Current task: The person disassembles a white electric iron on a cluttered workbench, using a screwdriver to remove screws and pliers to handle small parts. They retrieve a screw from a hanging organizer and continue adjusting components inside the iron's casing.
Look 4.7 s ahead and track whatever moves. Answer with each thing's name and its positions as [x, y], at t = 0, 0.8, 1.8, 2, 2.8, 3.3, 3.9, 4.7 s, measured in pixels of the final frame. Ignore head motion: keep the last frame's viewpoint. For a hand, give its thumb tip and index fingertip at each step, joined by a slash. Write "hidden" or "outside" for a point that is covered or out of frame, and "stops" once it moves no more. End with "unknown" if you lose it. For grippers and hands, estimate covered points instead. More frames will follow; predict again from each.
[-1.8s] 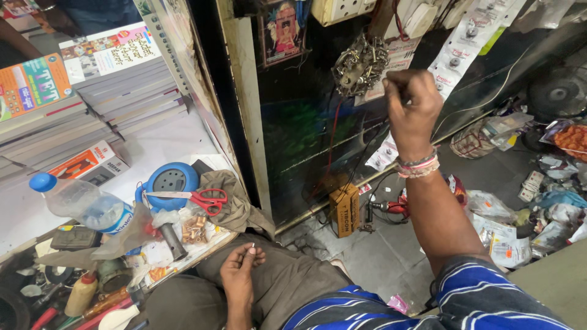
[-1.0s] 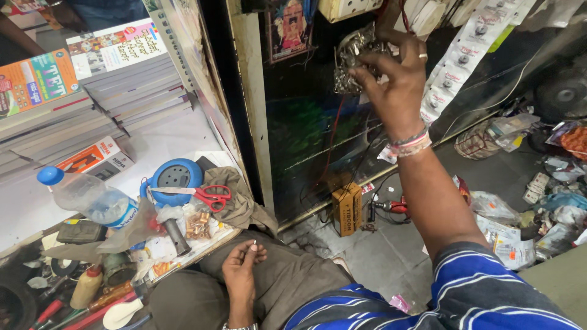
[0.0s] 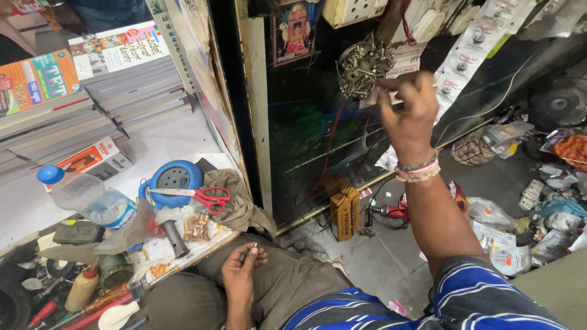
right hand: [379, 89]/[384, 82] [375, 81]/[360, 73] [376, 95]/[365, 84] [378, 92]/[367, 85] [386, 79]/[380, 72] [373, 84]/[367, 78] [393, 66]/[397, 63] [417, 53]/[409, 50]

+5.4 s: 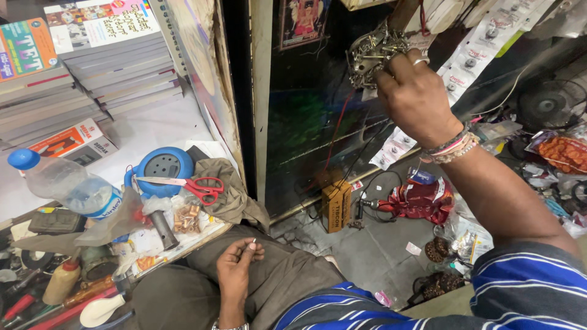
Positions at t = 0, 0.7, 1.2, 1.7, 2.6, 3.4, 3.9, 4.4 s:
left hand: [253, 244]/[254, 239] [254, 244]/[256, 239] outside outside outside outside outside outside
right hand: [383, 87]/[381, 76] [362, 143]/[361, 136] [200, 297]/[197, 299] outside outside outside outside outside

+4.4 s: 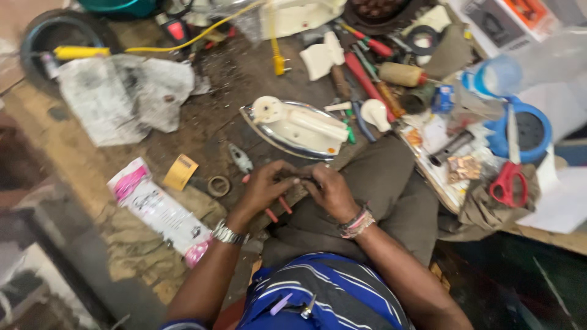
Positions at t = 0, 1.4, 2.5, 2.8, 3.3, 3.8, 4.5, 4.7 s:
small green screwdriver: [349, 131] [377, 111] [313, 134] [313, 134] [313, 134] [312, 133] [386, 119] [351, 122]
left hand: [297, 180]/[295, 170] [297, 156]/[296, 147] [295, 162]/[294, 153] [295, 163]/[295, 154] [297, 164]/[296, 149] [296, 160]/[301, 136] [284, 163]/[277, 143] [292, 159]/[284, 138]
right hand: [303, 183]/[302, 172] [375, 121]/[384, 110] [313, 141]/[314, 128] [313, 141]/[314, 131] [314, 142]/[316, 131] [314, 140]/[316, 130] [385, 124]/[396, 119] [357, 130]/[364, 121]

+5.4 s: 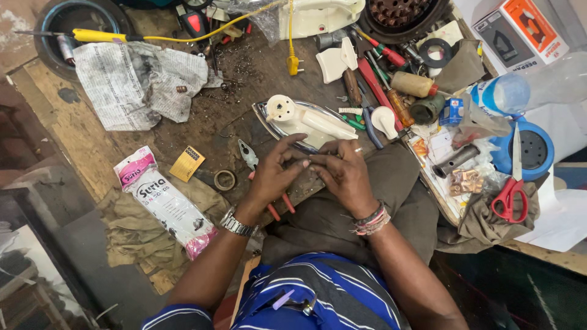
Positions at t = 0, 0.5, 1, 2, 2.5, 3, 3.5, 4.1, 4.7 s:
amber-handled screwdriver: [399, 108] [399, 108] [399, 108] [399, 108] [399, 108] [399, 108] [399, 108] [404, 120] [488, 117]
left hand: [306, 165]/[305, 136] [293, 150]/[292, 127] [294, 156]/[298, 125] [294, 156]/[298, 131] [304, 143]/[305, 134] [301, 137]/[300, 132] [294, 139]/[295, 131] stops
right hand: [315, 169]/[314, 156] [318, 139]/[319, 136] [315, 137]/[314, 135] [350, 163]/[348, 153] [348, 166]/[348, 158] [358, 153]/[363, 143] [390, 126]/[402, 117] [390, 131]/[404, 120] [477, 113]/[502, 103]

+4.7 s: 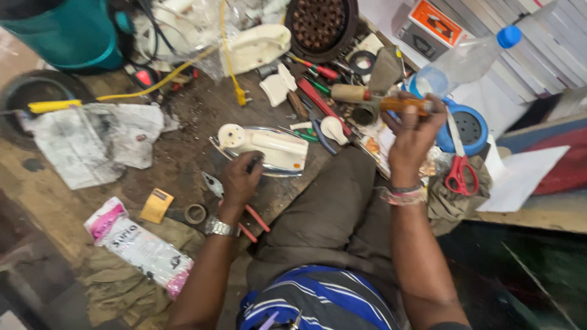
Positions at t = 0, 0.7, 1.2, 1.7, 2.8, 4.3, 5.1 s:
amber-handled screwdriver: [402, 105] [289, 149] [288, 149] [286, 142] [277, 141] [248, 147] [246, 146]
right hand: [411, 105]/[430, 92] [303, 142]/[312, 97] [304, 145]/[304, 107] [302, 138]/[304, 103] [296, 138]/[294, 102] [265, 142]/[248, 117] [254, 149]/[235, 119]

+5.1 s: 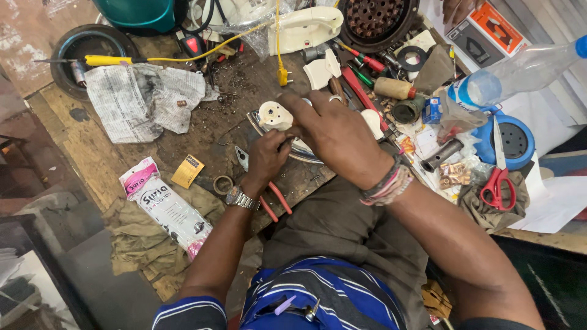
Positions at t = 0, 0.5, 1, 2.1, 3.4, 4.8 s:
amber-handled screwdriver: [303, 118] [302, 118] hidden [306, 118] [318, 119] [340, 130]
right hand: [294, 129]/[282, 96] [299, 126]/[286, 92] [304, 124]/[296, 84] [301, 129]/[293, 88] [317, 127]/[310, 94] [336, 138]/[342, 107]

